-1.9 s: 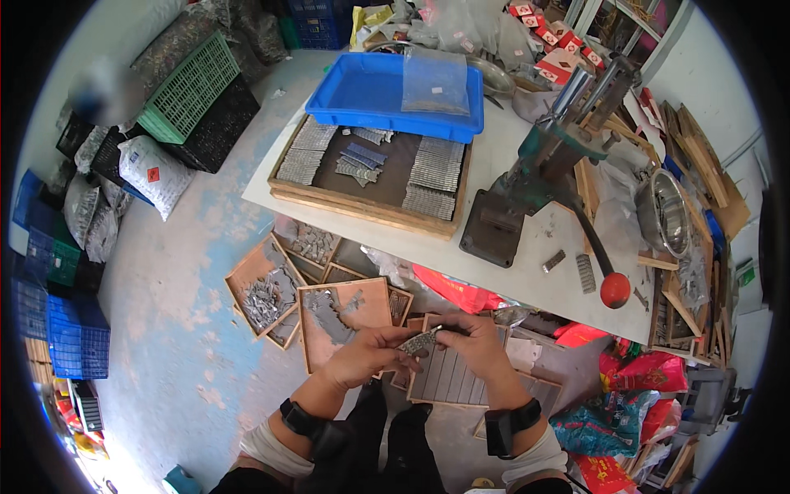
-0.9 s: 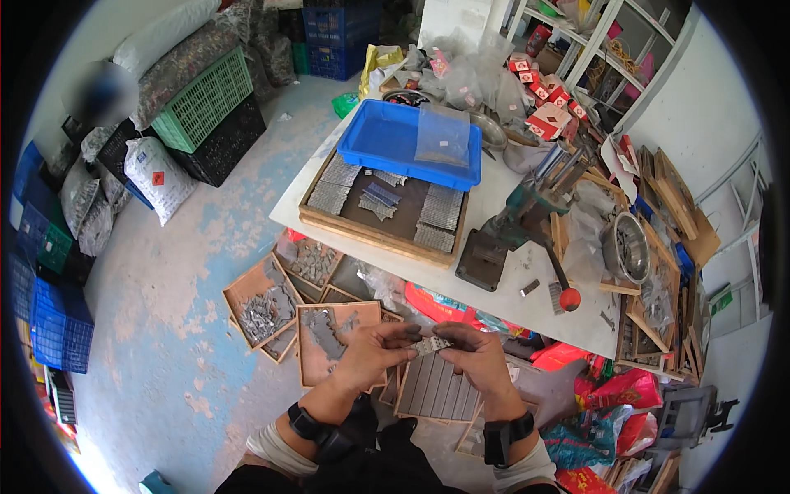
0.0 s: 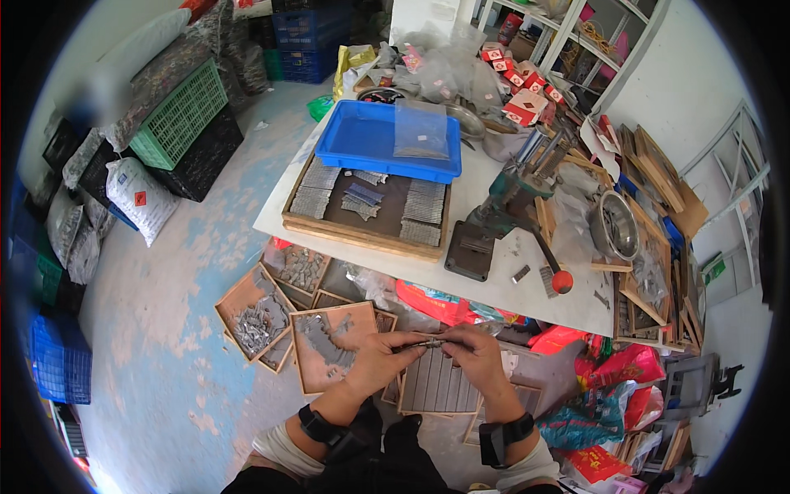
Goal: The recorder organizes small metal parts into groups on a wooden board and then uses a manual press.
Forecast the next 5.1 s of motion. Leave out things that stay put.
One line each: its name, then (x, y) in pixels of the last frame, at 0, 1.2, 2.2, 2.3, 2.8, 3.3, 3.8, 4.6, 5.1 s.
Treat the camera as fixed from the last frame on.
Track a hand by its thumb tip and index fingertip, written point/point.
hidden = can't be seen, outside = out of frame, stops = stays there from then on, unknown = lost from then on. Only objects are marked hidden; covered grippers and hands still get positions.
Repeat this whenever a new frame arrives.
strip of small metal parts: (430, 342) (405, 329) (322, 384) (323, 381) (371, 376) (395, 361) (477, 277) (479, 248) (479, 247)
left hand: (424, 350)/(428, 338) (406, 338)/(410, 323) (329, 394)/(323, 377) (329, 393)/(325, 375) (360, 373)/(380, 363) (389, 362)/(404, 349) (467, 277)/(465, 270) (469, 249)/(469, 242) (467, 249)/(470, 234)
right hand: (445, 347)/(441, 336) (425, 337)/(423, 324) (345, 376)/(334, 370) (347, 375)/(337, 367) (387, 353)/(381, 352) (411, 351)/(402, 340) (478, 284)/(480, 278) (481, 254)/(486, 250) (481, 253)/(487, 246)

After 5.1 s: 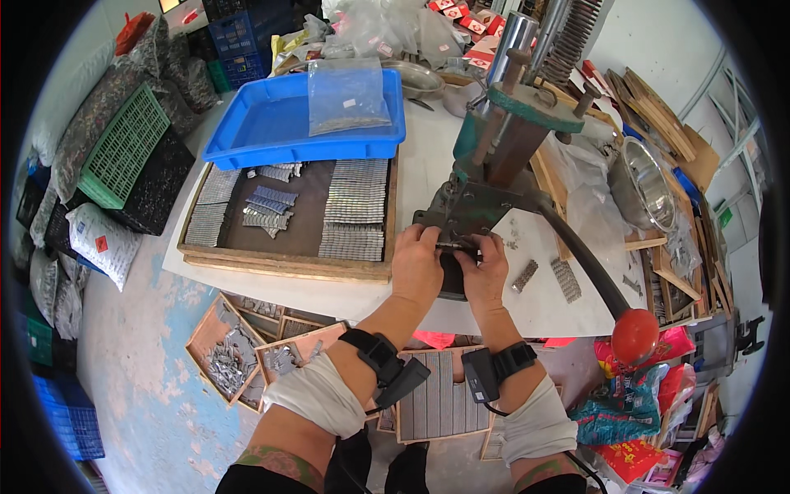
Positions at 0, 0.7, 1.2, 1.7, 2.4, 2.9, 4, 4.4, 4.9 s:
press lever with red ball knob: (589, 263) (589, 263) (589, 263) (589, 263) (589, 263) (589, 263) (559, 268) stops
right hand: (459, 255)/(467, 243) (479, 256)/(487, 239) (713, 300)/(688, 248) (639, 275)/(623, 261) (462, 257)/(471, 244) (464, 259)/(474, 244) (581, 359)/(573, 327) (580, 361)/(575, 323) (568, 367)/(565, 330)

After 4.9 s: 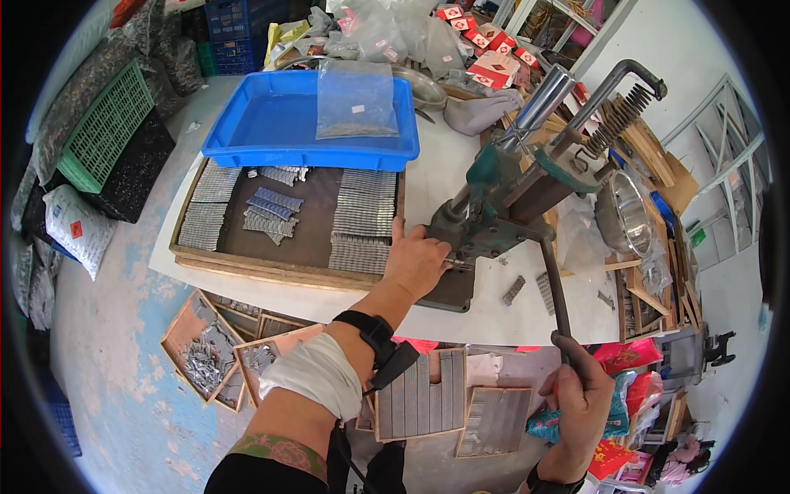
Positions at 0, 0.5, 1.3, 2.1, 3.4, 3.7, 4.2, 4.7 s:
right hand: (563, 375)/(559, 344) (554, 375)/(553, 345) (553, 377)/(551, 347) (561, 375)/(558, 343) (554, 377)/(552, 347) stops

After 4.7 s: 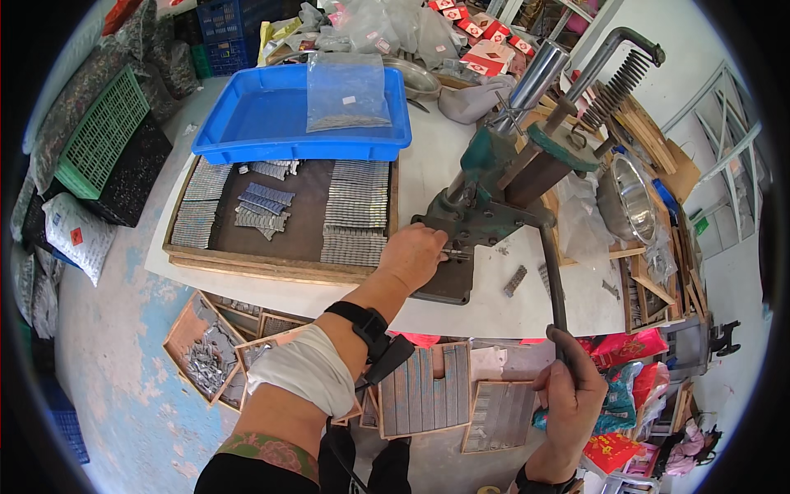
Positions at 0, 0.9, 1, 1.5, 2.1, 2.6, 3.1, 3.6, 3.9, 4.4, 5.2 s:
press lever with red ball knob: (555, 280) (552, 281) (551, 282) (551, 282) (552, 286) (548, 288) (546, 290) stops
right hand: (555, 372)/(555, 339) (545, 373)/(547, 341) (544, 372)/(547, 341) (542, 372)/(545, 341) (540, 372)/(538, 352) (535, 371)/(530, 360) (530, 369)/(526, 359) (525, 365)/(535, 346) (519, 363)/(529, 339) (512, 363)/(515, 354) (514, 361)/(516, 352)

